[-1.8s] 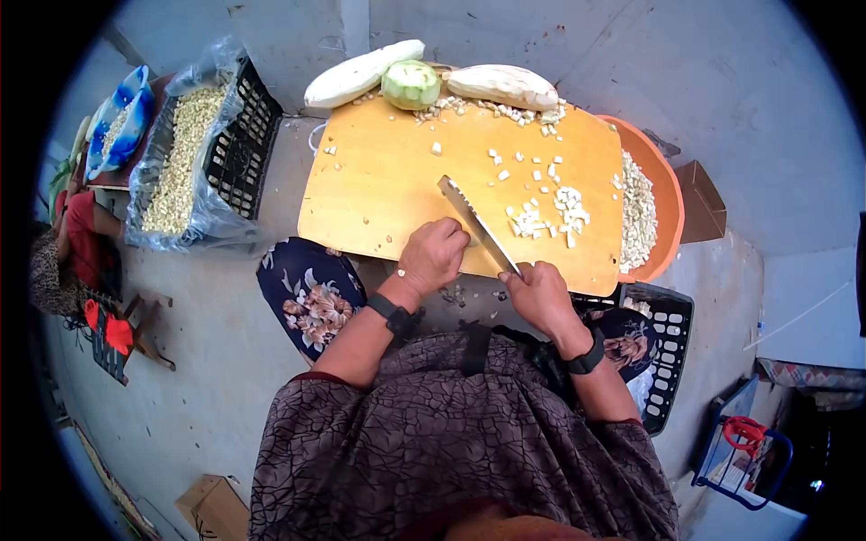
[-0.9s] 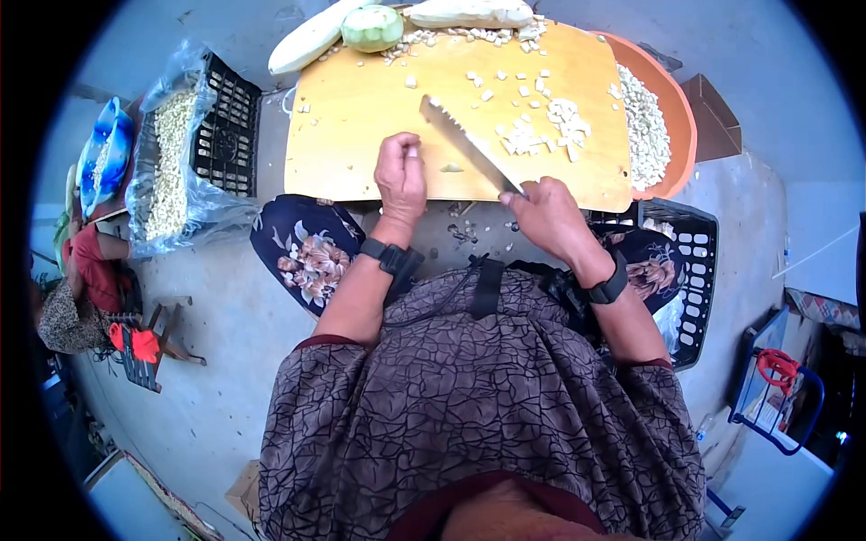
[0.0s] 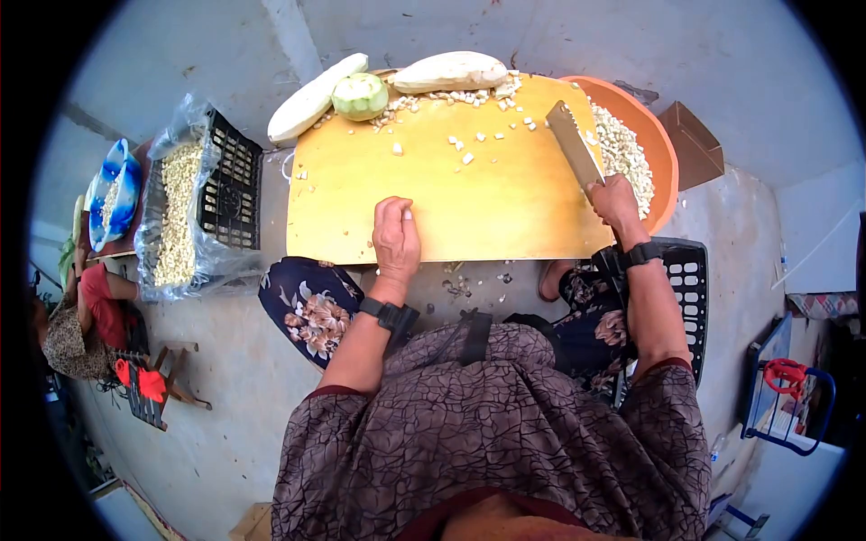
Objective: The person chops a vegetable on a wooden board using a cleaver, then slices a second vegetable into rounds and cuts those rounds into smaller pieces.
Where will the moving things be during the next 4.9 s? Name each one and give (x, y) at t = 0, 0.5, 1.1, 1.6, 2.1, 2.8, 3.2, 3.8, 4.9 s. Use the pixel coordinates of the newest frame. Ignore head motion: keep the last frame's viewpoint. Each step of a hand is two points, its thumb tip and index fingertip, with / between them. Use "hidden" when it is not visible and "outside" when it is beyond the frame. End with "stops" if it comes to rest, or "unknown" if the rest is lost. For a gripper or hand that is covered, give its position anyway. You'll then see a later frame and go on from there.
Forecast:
steel cleaver: (576, 149) (454, 161) (586, 148) (542, 151) (537, 153) (530, 161) (531, 157) (529, 154) (504, 169)
round peeled green vegetable: (360, 96) (360, 96) (360, 96) (360, 96) (360, 96) (354, 98) (380, 114) (442, 147) (456, 183)
left hand: (405, 213)/(408, 203) (413, 212)/(417, 204) (417, 214)/(416, 205) (418, 209)/(414, 198) (380, 120)/(353, 95) (374, 110)/(346, 91) (379, 114)/(355, 101) (450, 178)/(451, 136) (454, 194)/(448, 166)
right hand: (588, 185)/(596, 200) (477, 196)/(487, 213) (591, 174)/(595, 185) (559, 189)/(568, 208) (552, 198)/(562, 207) (553, 204)/(564, 211) (556, 199)/(565, 210) (554, 198)/(565, 211) (546, 204)/(547, 206)

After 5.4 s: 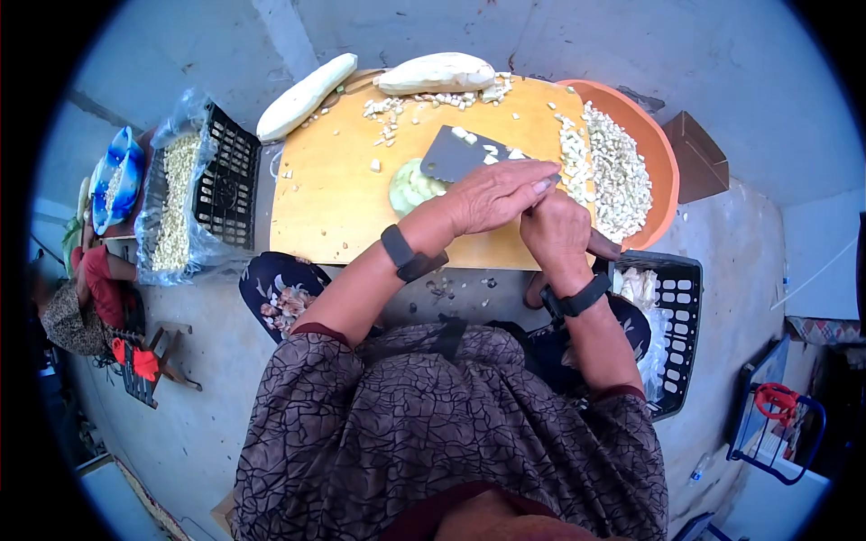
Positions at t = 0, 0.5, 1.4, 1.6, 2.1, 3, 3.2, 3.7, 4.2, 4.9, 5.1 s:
steel cleaver: (470, 156) (528, 177) (485, 182) (482, 187) (493, 177) (485, 185) (481, 184) (450, 201) (444, 208) (441, 199) (451, 205)
round peeled green vegetable: (415, 188) (415, 188) (396, 203) (395, 207) (418, 207) (449, 188) (444, 179) (437, 148) (435, 153) (430, 142) (430, 143)
left hand: (543, 184)/(554, 170) (513, 138)/(505, 133) (426, 219)/(422, 159) (423, 214)/(418, 159) (436, 226)/(441, 171) (431, 207)/(433, 189) (432, 205)/(433, 190) (432, 206)/(431, 195) (432, 219)/(435, 205) (436, 207)/(434, 196) (434, 209)/(433, 197)
right hand: (531, 202)/(542, 197) (561, 204)/(565, 205) (509, 224)/(523, 242) (504, 229)/(521, 242) (512, 224)/(523, 241) (510, 228)/(523, 236) (504, 230)/(515, 243) (493, 245)/(506, 247) (506, 256)/(507, 234) (496, 244)/(498, 233) (506, 252)/(510, 243)

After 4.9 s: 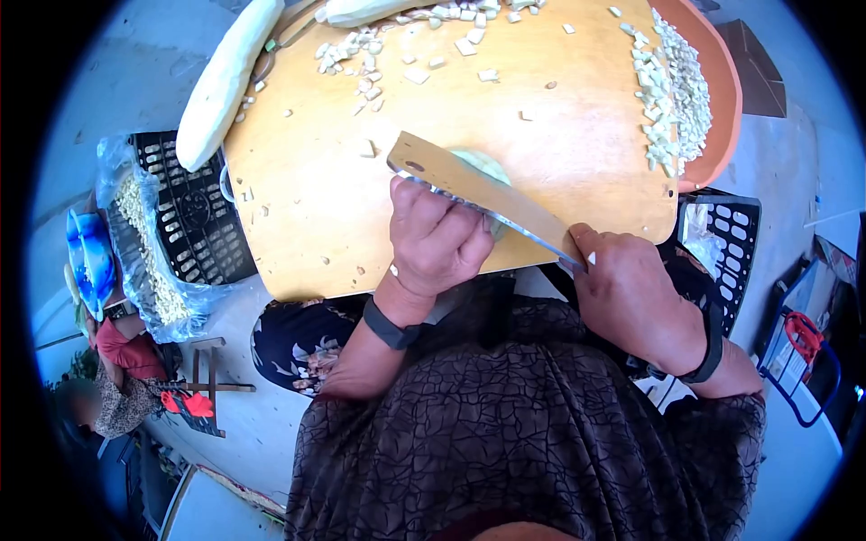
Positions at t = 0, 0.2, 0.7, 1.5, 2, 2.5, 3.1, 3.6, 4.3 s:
steel cleaver: (484, 196) (502, 205) (459, 156) (482, 219) (454, 188) (450, 137) (454, 209) (440, 195) (462, 129)
round peeled green vegetable: (476, 179) (478, 180) (479, 191) (472, 190) (467, 194) (473, 200) (466, 195) (462, 195) (471, 212)
stack of pale round vegetable slices: hidden hidden hidden hidden hidden (490, 144) (513, 127) stops
small green vegetable end slice: hidden hidden hidden (504, 208) (494, 195) (505, 214) (520, 240) (506, 221) hidden
right hand: (578, 269)/(580, 252) (593, 285)/(599, 272) (547, 219)/(547, 222) (582, 296)/(586, 280) (558, 258)/(559, 259) (532, 203)/(532, 203) (568, 284)/(572, 285) (552, 267)/(554, 268) (537, 203)/(537, 204)

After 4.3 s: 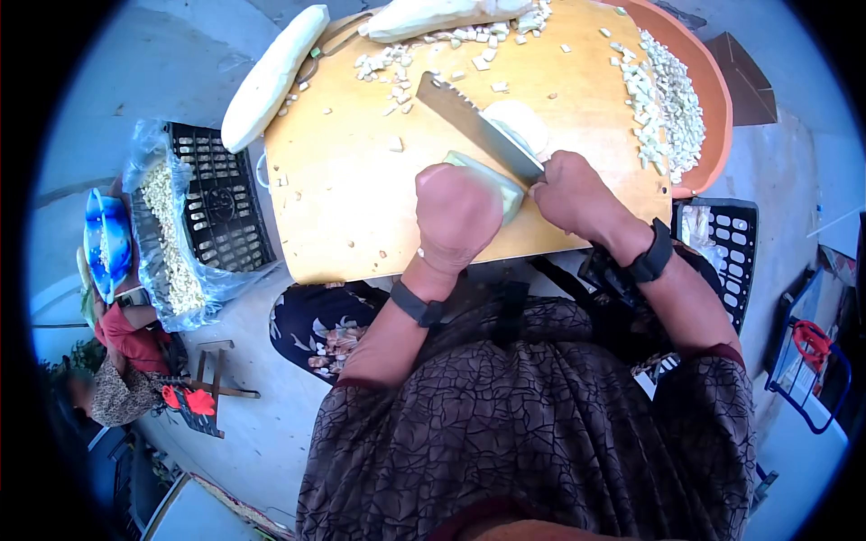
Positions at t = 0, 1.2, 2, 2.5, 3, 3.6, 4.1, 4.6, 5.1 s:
steel cleaver: (479, 128) (469, 201) (458, 161) (477, 138) (491, 134) (493, 149) (530, 141) (557, 190) (584, 200)
round peeled green vegetable: (487, 189) (478, 189) (490, 200) (488, 204) (416, 187) (382, 178) (394, 177) (373, 185) (373, 185)
small green vegetable end slice: hidden (538, 235) hidden hidden hidden hidden hidden (576, 233) (584, 230)
left hand: (486, 194)/(486, 190) (495, 203)/(482, 184) (483, 194)/(478, 194) (500, 227)/(491, 193) (437, 208)/(425, 147) (403, 204)/(380, 137) (420, 189)/(408, 141) (550, 230)/(560, 189) (578, 240)/(583, 212)
right hand: (543, 190)/(543, 193) (576, 262)/(578, 264) (534, 212)/(533, 215) (545, 202)/(538, 209) (542, 196)/(531, 192) (552, 210)/(539, 202) (570, 209)/(567, 207) (610, 233)/(607, 224) (624, 234)/(623, 227)

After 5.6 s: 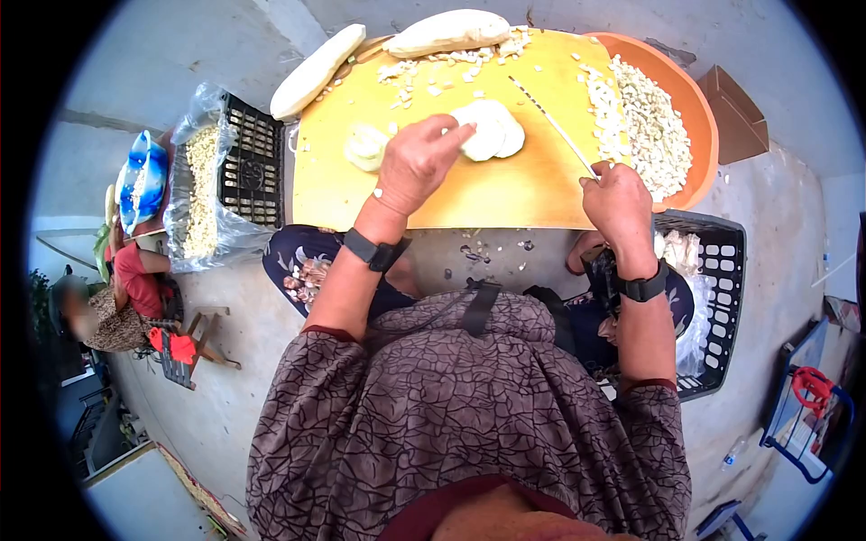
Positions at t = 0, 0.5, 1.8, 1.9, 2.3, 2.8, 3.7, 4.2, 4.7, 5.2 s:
steel cleaver: (553, 127) (566, 129) (559, 154) (565, 153) (540, 160) (499, 187) (481, 179) (476, 184) (488, 145) (527, 149)
small green vegetable end slice: (476, 141) (489, 187) hidden hidden (486, 190) (482, 197) (483, 196) (482, 198) (485, 196) (495, 187)
left hand: (453, 147)/(473, 126) (465, 184)/(490, 163) (477, 202)/(489, 184) (476, 203)/(489, 186) (474, 206)/(480, 196) (470, 207)/(479, 197) (466, 206)/(473, 199) (468, 207)/(473, 200) (469, 203)/(473, 196) (483, 200)/(494, 186)
right hand: (586, 183)/(594, 179) (593, 186)/(601, 181) (583, 203)/(591, 212) (585, 204)/(594, 213) (560, 214)/(567, 225) (534, 236)/(549, 240) (520, 221)/(531, 225) (517, 230)/(530, 233) (516, 201)/(526, 211) (545, 209)/(556, 222)

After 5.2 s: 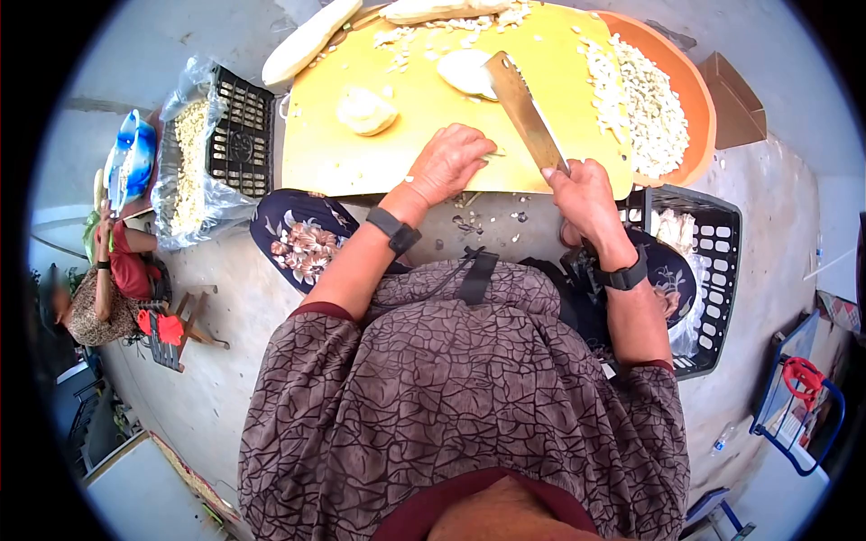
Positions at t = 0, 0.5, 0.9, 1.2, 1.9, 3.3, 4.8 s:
steel cleaver: (526, 112) (510, 143) (514, 150) (510, 155) (501, 156) (476, 129) (542, 134)
stack of pale round vegetable slices: (471, 74) (471, 74) (471, 74) (471, 74) (471, 74) (471, 74) (492, 72)
small green vegetable end slice: (492, 150) (483, 151) (486, 154) (484, 154) (484, 155) (474, 159) (516, 131)
left hand: (480, 163)/(491, 149) (472, 163)/(474, 151) (469, 162)/(477, 155) (469, 160)/(471, 153) (469, 161)/(470, 159) (455, 150)/(458, 148) (473, 91)/(488, 63)
right hand: (544, 172)/(555, 187) (536, 193)/(553, 207) (538, 205)/(554, 217) (536, 211)/(549, 216) (525, 212)/(542, 221) (504, 180)/(515, 192) (560, 189)/(565, 198)

